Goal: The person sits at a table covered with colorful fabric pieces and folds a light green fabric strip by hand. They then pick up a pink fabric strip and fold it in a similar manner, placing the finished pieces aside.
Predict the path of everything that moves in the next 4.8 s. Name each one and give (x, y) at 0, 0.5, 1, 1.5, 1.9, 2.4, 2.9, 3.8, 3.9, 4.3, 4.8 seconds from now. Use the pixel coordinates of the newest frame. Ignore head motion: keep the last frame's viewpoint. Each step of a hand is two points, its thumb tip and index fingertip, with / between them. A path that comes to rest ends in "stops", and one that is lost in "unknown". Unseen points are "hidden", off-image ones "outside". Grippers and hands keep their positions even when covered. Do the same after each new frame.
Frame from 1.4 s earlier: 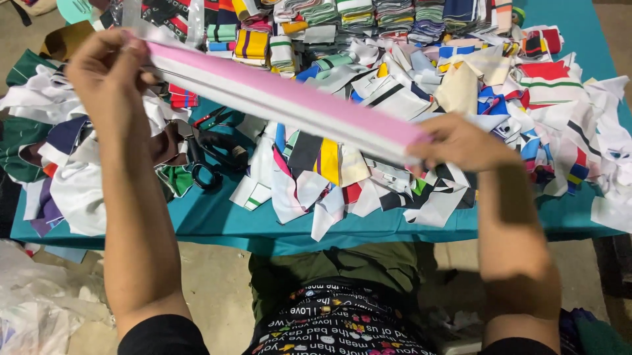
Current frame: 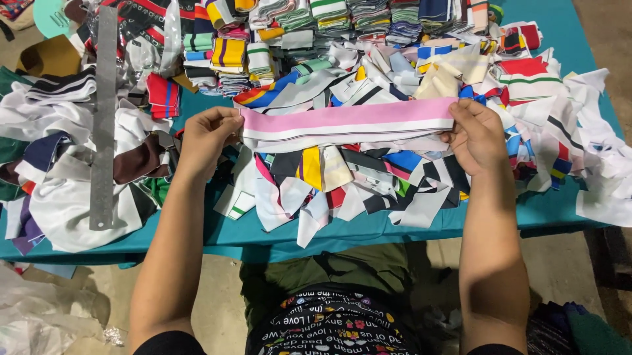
pink and white fabric strip: (347, 124) (347, 124) (345, 127) (343, 124) (342, 123) (340, 60) (356, 63) (363, 72) (362, 71) (354, 63) (364, 112)
left hand: (242, 118)/(245, 115) (253, 129)/(252, 112) (251, 131)/(252, 125) (240, 126)/(242, 119) (239, 126)/(243, 119) (202, 55)/(204, 52) (227, 68)/(230, 61) (242, 79)/(243, 79) (243, 81)/(246, 81) (222, 66)/(220, 61) (247, 130)/(246, 118)
right hand: (454, 104)/(448, 107) (449, 107)/(448, 110) (451, 107)/(445, 112) (457, 103)/(454, 106) (447, 109)/(448, 106) (478, 46)/(479, 46) (480, 48)/(479, 50) (483, 60)/(480, 55) (477, 67)/(476, 57) (479, 53)/(483, 51) (482, 84)/(484, 77)

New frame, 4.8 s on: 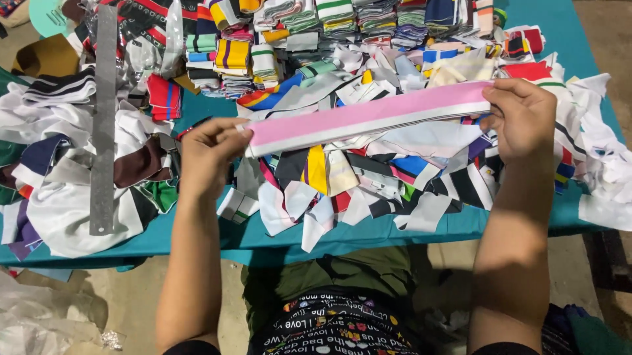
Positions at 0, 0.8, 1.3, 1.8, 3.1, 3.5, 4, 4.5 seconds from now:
pink and white fabric strip: (367, 117) (363, 136) (380, 151) (321, 162) (316, 166) (315, 167) (316, 164) (309, 169)
left hand: (250, 135)/(248, 123) (244, 142)/(243, 129) (280, 148)/(281, 138) (310, 153)/(313, 139) (311, 167)/(307, 143) (313, 171)/(307, 150) (307, 169)/(304, 144) (307, 171)/(308, 148)
right hand: (485, 90)/(486, 83) (480, 104)/(478, 103) (476, 97)/(478, 92) (321, 153)/(323, 144) (325, 156)/(324, 154) (319, 161)/(319, 159) (335, 153)/(333, 152) (315, 165)/(313, 163)

